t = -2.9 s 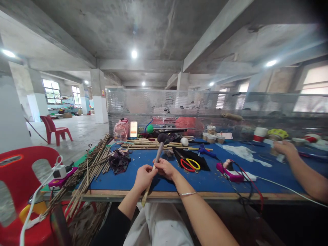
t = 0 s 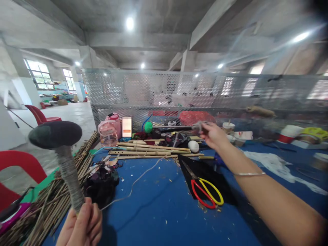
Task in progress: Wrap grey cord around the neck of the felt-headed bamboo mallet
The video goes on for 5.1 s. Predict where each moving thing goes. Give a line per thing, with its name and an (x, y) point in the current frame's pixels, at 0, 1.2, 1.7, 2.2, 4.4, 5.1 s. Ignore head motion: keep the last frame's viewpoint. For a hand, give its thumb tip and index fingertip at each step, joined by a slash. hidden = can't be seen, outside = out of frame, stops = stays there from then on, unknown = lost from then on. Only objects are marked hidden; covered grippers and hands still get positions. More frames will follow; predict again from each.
felt-headed bamboo mallet: hidden (68, 193) (121, 188) (100, 195) (119, 182) outside
grey cord: (174, 145) (200, 155) (149, 160) (173, 172) (161, 171) outside
right hand: (204, 125)/(206, 125) (214, 127)/(218, 130) (171, 131)/(169, 132) (205, 111)/(202, 112) (167, 140)/(164, 134) outside

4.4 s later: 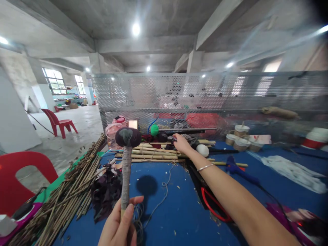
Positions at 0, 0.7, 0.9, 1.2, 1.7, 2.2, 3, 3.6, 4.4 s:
felt-headed bamboo mallet: (126, 188) outside outside (157, 208) (146, 218) (159, 221) (157, 216) (162, 217) (160, 216)
grey cord: (168, 176) outside outside outside outside outside hidden hidden hidden
left hand: (133, 202)/(139, 199) outside outside (162, 216)/(161, 225) (157, 225)/(149, 217) (161, 234)/(165, 233) (157, 218)/(159, 224) (162, 222)/(163, 232) (162, 223)/(161, 231)
right hand: (174, 144)/(171, 138) outside outside (159, 201)/(152, 209) (155, 225)/(157, 217) (159, 227)/(155, 219) (153, 214)/(156, 212) (158, 216)/(161, 211) (157, 218)/(159, 210)

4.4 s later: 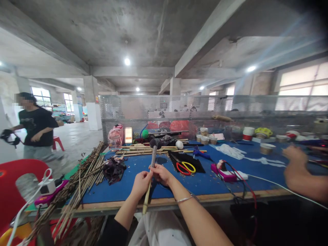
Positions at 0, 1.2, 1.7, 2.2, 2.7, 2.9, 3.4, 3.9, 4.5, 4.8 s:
grey cord: hidden hidden hidden hidden (161, 170) (170, 181) (161, 191) (162, 190) (165, 191) (165, 190)
left hand: (153, 171)/(153, 179) (156, 174)/(153, 178) (155, 173)/(152, 178) (153, 171)/(153, 175) (150, 171)/(150, 170) (150, 171)/(150, 170) (151, 171)/(150, 170) (151, 172)/(152, 171) (150, 169)/(152, 173) (154, 173)/(151, 174)
right hand: (150, 168)/(151, 169) (150, 168)/(152, 169) (150, 168)/(153, 169) (150, 169)/(151, 169) (165, 171)/(167, 170) (185, 188)/(187, 190) (164, 204)/(167, 209) (148, 172)/(150, 169) (148, 166)/(147, 167) (150, 167)/(149, 167)

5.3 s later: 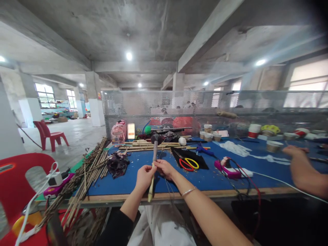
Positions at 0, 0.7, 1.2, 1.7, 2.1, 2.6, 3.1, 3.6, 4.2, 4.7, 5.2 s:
grey cord: (169, 187) (170, 188) (171, 189) (171, 192) (172, 193) stops
left hand: (157, 167)/(155, 170) (158, 167)/(158, 171) (160, 167)/(157, 173) (159, 171)/(156, 172) (158, 168)/(158, 174) (159, 169)/(157, 173) (159, 171)/(150, 160) stops

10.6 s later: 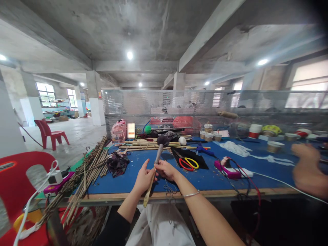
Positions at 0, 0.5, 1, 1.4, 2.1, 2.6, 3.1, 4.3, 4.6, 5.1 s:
grey cord: (169, 191) (169, 189) (167, 187) (166, 186) (168, 188) (168, 188) (167, 185) stops
left hand: (156, 167)/(149, 160) (156, 167)/(148, 160) (155, 167)/(147, 160) (155, 167)/(146, 158) (154, 166)/(148, 159) (156, 168)/(156, 174) (156, 168)/(155, 175) (156, 168)/(157, 175) (158, 170)/(155, 174) (157, 169)/(155, 172)

